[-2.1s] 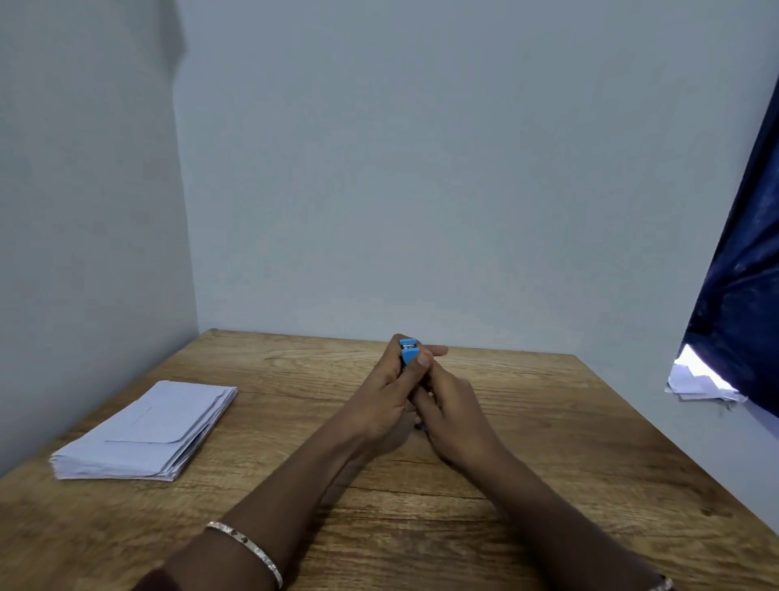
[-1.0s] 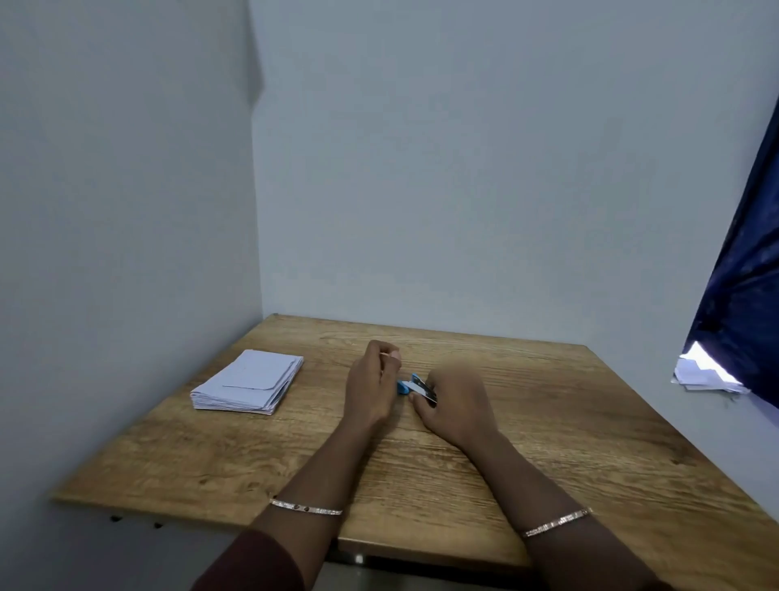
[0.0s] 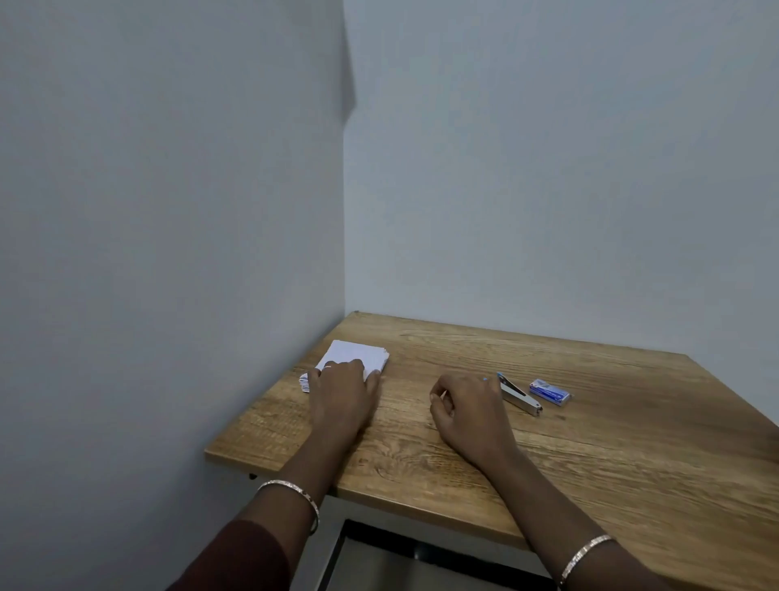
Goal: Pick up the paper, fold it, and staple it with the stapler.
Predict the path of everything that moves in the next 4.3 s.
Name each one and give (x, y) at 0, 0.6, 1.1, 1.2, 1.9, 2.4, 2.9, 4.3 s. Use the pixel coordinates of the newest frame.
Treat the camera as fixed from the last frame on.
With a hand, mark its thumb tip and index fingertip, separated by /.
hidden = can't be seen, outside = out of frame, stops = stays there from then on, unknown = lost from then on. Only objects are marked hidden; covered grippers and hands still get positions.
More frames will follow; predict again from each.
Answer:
small folded white paper: (358, 359) (412, 362) (500, 349) (507, 348) (512, 363) (511, 369) (505, 373) (513, 381)
left hand: (372, 367)/(358, 380) (382, 343)/(387, 354) (460, 343)/(475, 354) (470, 326)/(482, 340) (501, 338)/(505, 333) (491, 345)/(503, 339) (509, 347)/(508, 350) (513, 351)/(511, 357)
right hand: (436, 397)/(434, 404) (445, 373)/(446, 365) (520, 335)/(527, 328) (525, 331)/(533, 328) (526, 345)/(529, 338) (532, 354)/(529, 350) (531, 356)/(523, 355) (525, 349)/(521, 357)

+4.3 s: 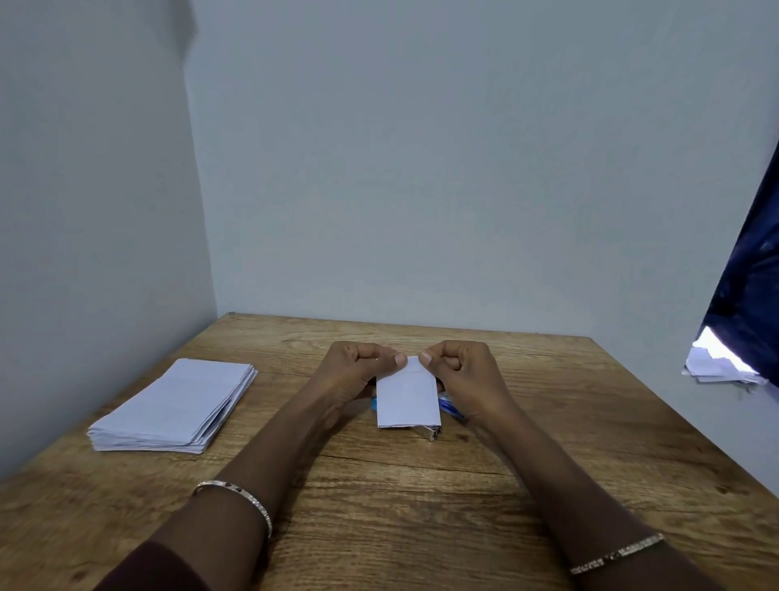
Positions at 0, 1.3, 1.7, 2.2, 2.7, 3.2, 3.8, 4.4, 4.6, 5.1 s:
small metal stapler with blue tip: (422, 431) (422, 431) (422, 431) (422, 431) (422, 431) (422, 431) (405, 420) (424, 367) stops
small folded white paper: (408, 394) (422, 386) (422, 387) (417, 355) (403, 376) (418, 328) (379, 310) (367, 306) (384, 314) (396, 316)
left hand: (404, 358)/(405, 364) (394, 361)/(391, 365) (401, 355)/(399, 358) (395, 329)/(384, 334) (401, 340)/(403, 342) (422, 348)/(418, 352) (385, 342)/(377, 352) (378, 335)/(380, 350) (386, 340)/(381, 353) (395, 343)/(394, 344)
right hand: (422, 352)/(417, 362) (426, 338)/(431, 358) (427, 341)/(425, 354) (440, 332)/(441, 334) (417, 350)/(418, 351) (443, 332)/(443, 332) (386, 386)/(402, 375) (416, 350)/(417, 344) (415, 351)/(411, 343) (413, 348)/(401, 359)

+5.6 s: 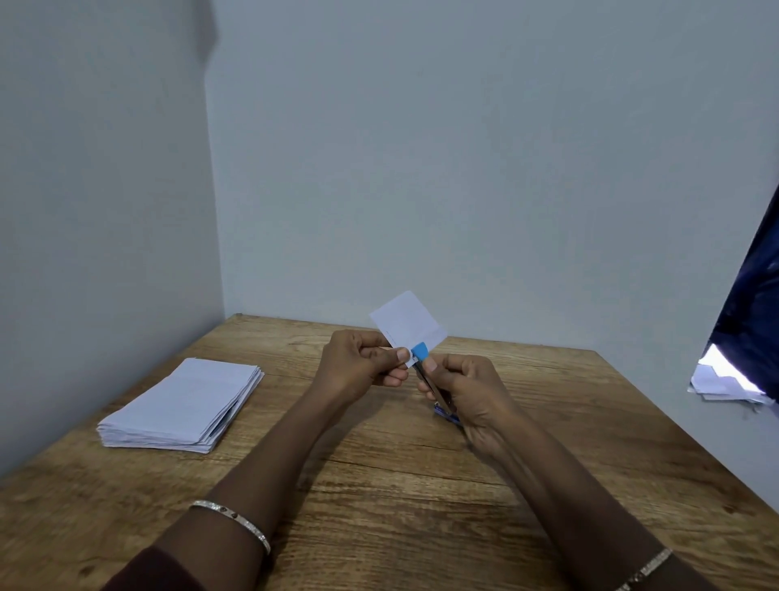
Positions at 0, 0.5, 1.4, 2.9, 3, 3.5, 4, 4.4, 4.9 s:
small metal stapler with blue tip: (431, 379) (429, 375) (433, 374) (439, 368) (439, 369) (438, 370) (437, 373) (414, 377) (403, 403)
small folded white paper: (409, 325) (403, 327) (407, 327) (405, 324) (406, 325) (406, 326) (406, 330) (383, 318) (386, 326)
left hand: (406, 351)/(406, 351) (401, 350)/(400, 352) (401, 351)/(400, 355) (404, 355)/(404, 348) (404, 355)/(405, 349) (405, 355)/(403, 350) (403, 360)/(403, 355) (377, 339)/(378, 352) (382, 341)/(344, 304)
right hand: (421, 359)/(414, 368) (421, 354)/(411, 364) (427, 355)/(416, 360) (431, 351)/(421, 355) (431, 351)/(422, 355) (430, 353)/(422, 356) (428, 357)/(426, 361) (405, 380)/(415, 376) (379, 407)/(406, 387)

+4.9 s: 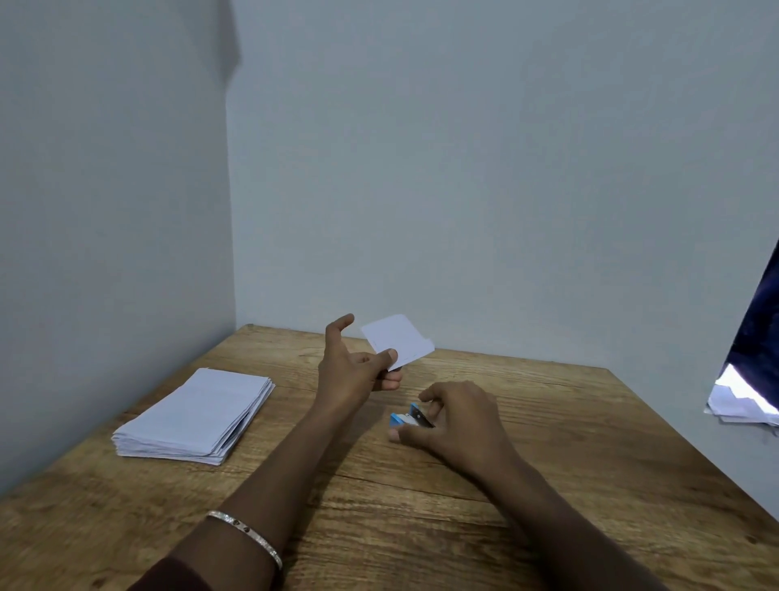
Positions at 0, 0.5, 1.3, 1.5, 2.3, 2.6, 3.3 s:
small metal stapler with blue tip: (414, 419) (422, 435) stops
small folded white paper: (397, 340) (426, 382) (420, 385) (417, 386) (427, 379) (390, 395) (357, 464)
left hand: (393, 355)/(355, 318) (397, 328)/(415, 352) (412, 348)/(426, 360) (426, 360)/(424, 360) (364, 338)/(383, 350) (326, 351)/(346, 365) (334, 387)/(353, 408)
right hand: (389, 422)/(416, 402) (430, 365)/(427, 370) (437, 368)/(434, 359) (432, 368)/(433, 360) (443, 362)/(443, 361) (408, 397)/(403, 393) (423, 473)/(397, 442)

